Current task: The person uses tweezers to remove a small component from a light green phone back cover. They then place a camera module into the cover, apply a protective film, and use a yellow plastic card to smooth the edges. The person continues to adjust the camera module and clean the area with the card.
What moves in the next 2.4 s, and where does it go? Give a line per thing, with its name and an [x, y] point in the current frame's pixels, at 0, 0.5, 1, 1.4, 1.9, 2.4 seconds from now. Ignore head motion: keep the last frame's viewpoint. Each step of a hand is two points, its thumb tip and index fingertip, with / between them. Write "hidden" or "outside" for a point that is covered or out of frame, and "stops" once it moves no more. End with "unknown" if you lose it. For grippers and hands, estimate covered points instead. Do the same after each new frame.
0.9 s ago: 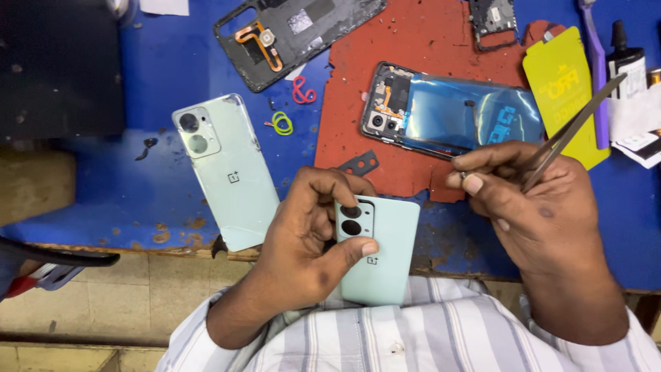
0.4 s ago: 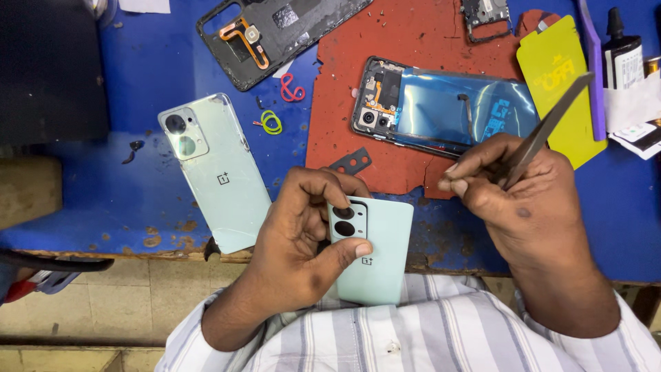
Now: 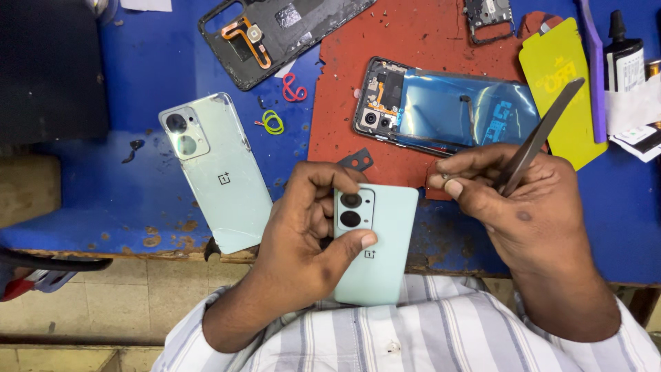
light green phone back cover with black camera lenses: [374, 245] [368, 202] [375, 194] stops
metal tweezers: [540, 137] [573, 146] [570, 155] [546, 172] [551, 182] [628, 181]
tiny dark phone component: [445, 179] [467, 185] [478, 197] [468, 212] [470, 214] [474, 216]
left hand: [373, 234]/[352, 190] [381, 188]/[378, 145] [420, 200]/[428, 168] [482, 228]/[501, 201] [469, 238]/[505, 218] [466, 225]/[462, 212]
right hand: [454, 184]/[452, 166] [474, 191]/[474, 174] [491, 197]/[481, 190] [482, 213]/[471, 202] [479, 225]/[473, 215] [631, 184]/[555, 221]

